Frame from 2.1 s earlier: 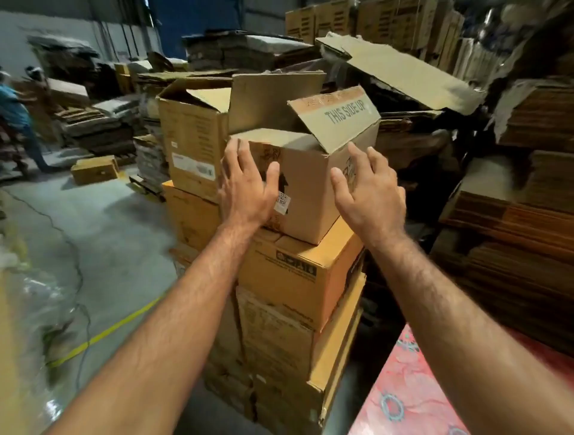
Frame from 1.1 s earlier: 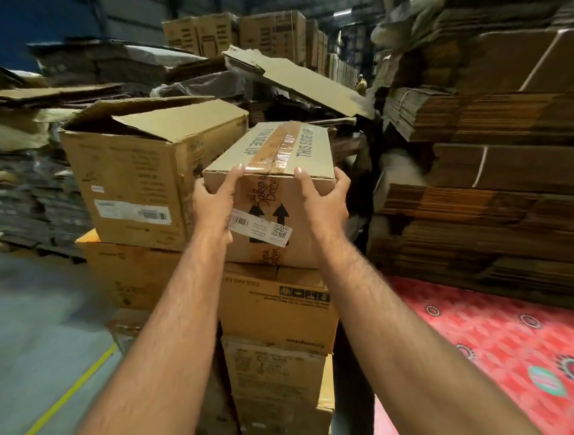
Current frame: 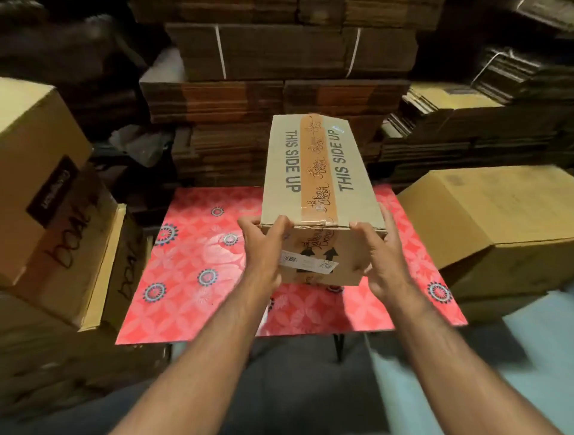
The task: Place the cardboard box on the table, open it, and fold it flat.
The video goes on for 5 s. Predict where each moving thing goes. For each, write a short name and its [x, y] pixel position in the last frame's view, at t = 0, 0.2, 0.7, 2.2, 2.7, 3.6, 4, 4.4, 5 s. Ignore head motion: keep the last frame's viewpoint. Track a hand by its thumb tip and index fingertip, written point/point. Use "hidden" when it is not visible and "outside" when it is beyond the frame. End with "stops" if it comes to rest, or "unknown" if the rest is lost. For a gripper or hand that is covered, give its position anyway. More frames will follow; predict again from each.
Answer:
Baker's Dozen cardboard box: [317, 197] [330, 220] [325, 223] [305, 214] [306, 215] [299, 214] [293, 220] [283, 213] [290, 223]
left hand: [292, 222]/[267, 222] [306, 253]/[283, 253] [308, 263]/[283, 260] [279, 290]/[269, 257] [304, 301]/[302, 288] [235, 243]/[236, 242] [275, 206]/[252, 209] [290, 182]/[269, 177] [271, 197]/[250, 174]
right hand: [353, 226]/[371, 203] [360, 253]/[379, 230] [350, 263]/[365, 247] [330, 286]/[338, 262] [298, 241]/[296, 210] [294, 222]/[299, 207] [308, 201]/[324, 205] [298, 222]/[319, 236] [283, 215]/[301, 204]

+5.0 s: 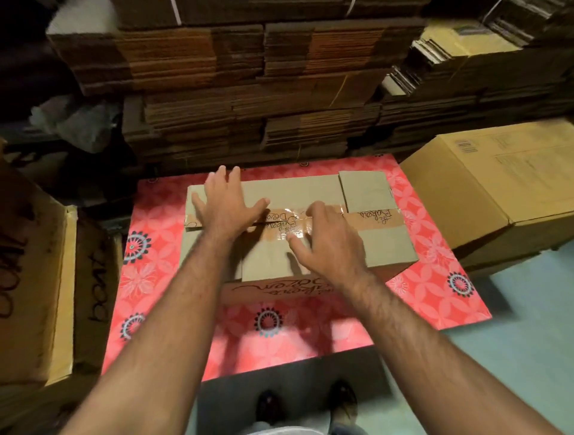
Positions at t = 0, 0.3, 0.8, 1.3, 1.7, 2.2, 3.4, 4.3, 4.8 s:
Baker's Dozen cardboard box: [296, 233] [296, 237] [321, 240] [332, 233] [328, 237] [324, 241] [301, 262] [273, 253] [276, 255]
left hand: [267, 199]/[234, 168] [246, 238]/[192, 227] [269, 245]/[196, 235] [262, 227]/[229, 246] [210, 235]/[203, 196] [197, 210]/[181, 204] [240, 226]/[226, 202] [254, 253]/[230, 227] [283, 249]/[252, 215]
right hand: [289, 232]/[310, 211] [273, 233]/[291, 186] [291, 232]/[295, 206] [296, 204]/[301, 206] [298, 197]/[301, 203] [299, 198]/[303, 203] [303, 299]/[304, 254] [316, 234]/[343, 193] [375, 236]/[397, 200]

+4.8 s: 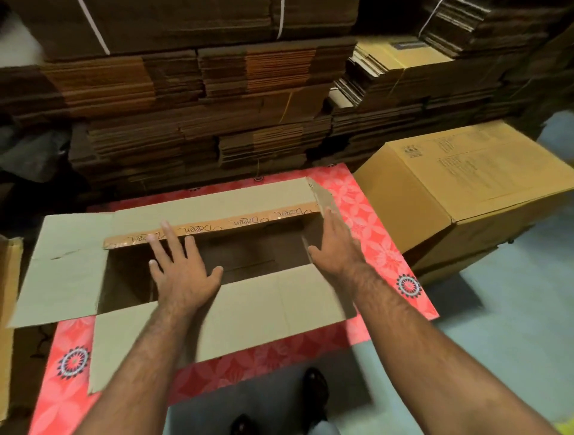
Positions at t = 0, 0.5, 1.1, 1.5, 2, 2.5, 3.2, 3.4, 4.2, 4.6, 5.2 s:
Baker's Dozen cardboard box: [211, 274] [241, 261] [242, 254] [240, 250] [227, 255] [215, 259] [230, 231] [232, 252] [239, 250] [237, 261] [222, 287]
left hand: [219, 267]/[186, 235] [225, 264]/[196, 221] [225, 258]/[200, 224] [226, 256]/[219, 256] [232, 342]/[217, 284] [148, 312]/[136, 297] [151, 270]/[116, 272] [137, 250]/[65, 242] [160, 238]/[128, 224] [230, 348]/[201, 275] [185, 259]/[158, 257]
right hand: [311, 247]/[330, 209] [244, 238]/[248, 195] [248, 200]/[247, 174] [246, 216]/[249, 172] [250, 348]/[249, 278] [303, 280]/[308, 251] [301, 232]/[331, 219] [309, 210]/[354, 181] [292, 214]/[313, 189] [276, 339]/[273, 260] [282, 242]/[288, 230]

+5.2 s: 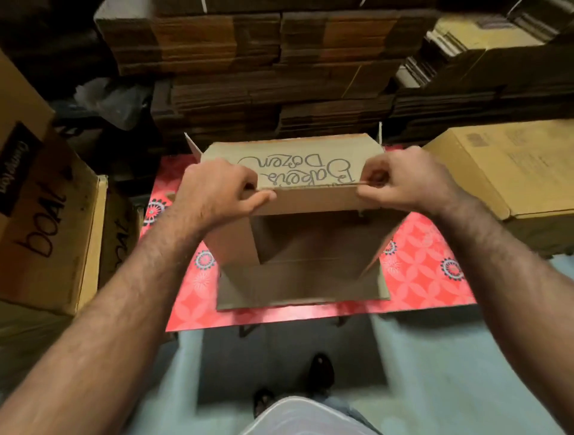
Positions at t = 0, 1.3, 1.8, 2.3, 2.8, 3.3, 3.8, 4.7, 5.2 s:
Baker's Dozen cardboard box: [298, 220] [312, 202] [314, 201] [316, 201] [241, 221] [237, 225] [237, 224] [255, 202] [356, 202]
left hand: [274, 189]/[248, 187] [269, 216]/[278, 169] [252, 215]/[194, 195] [201, 240]/[206, 239] [126, 286]/[130, 277] [147, 290]/[148, 288] [140, 280]/[135, 276] [196, 210]/[189, 208] unknown
right hand: [357, 188]/[362, 180] [378, 187]/[384, 164] [308, 182]/[310, 148] [318, 177]/[323, 145] [219, 239]/[217, 235] [228, 286]/[245, 266] [284, 274]/[287, 279] [347, 221]/[348, 216] outside/[516, 210]

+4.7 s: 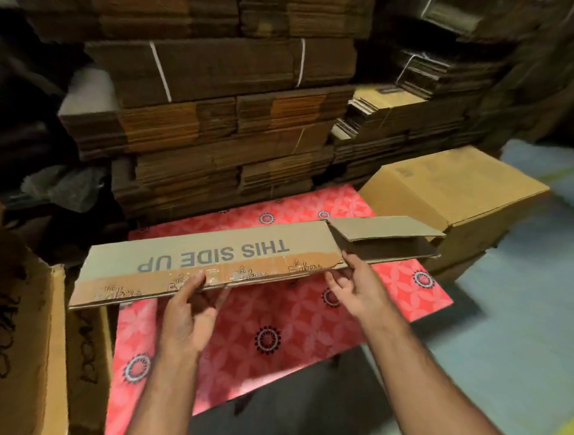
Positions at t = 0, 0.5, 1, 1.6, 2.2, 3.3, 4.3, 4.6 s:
Baker's Dozen cardboard box: [260, 256] [331, 238] [385, 186] [481, 131] [487, 168] [483, 170] hidden hidden
right hand: [340, 255]/[338, 251] [498, 204]/[459, 220] [457, 195]/[460, 192] [552, 138]/[548, 141] [525, 192]/[520, 192] [517, 193]/[534, 191] [390, 282]/[369, 270] [303, 362]/[285, 348]

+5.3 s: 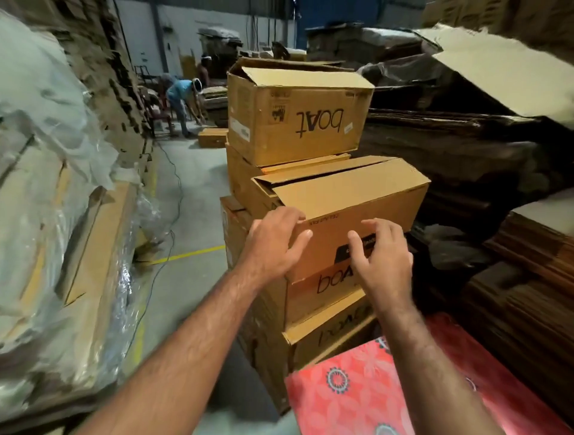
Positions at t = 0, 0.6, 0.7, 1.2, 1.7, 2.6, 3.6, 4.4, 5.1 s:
brown boAt cardboard box: [296, 112] [296, 112] [296, 112] [288, 129] [356, 83] outside outside outside outside
left hand: [308, 229]/[304, 214] [245, 109]/[245, 104] [234, 84]/[231, 82] [236, 75]/[242, 93] [263, 42]/[282, 56] outside/[543, 432] outside outside outside
right hand: [353, 232]/[364, 224] [254, 102]/[271, 96] [254, 86]/[281, 85] [246, 78]/[284, 98] [297, 53]/[314, 65] outside outside outside outside

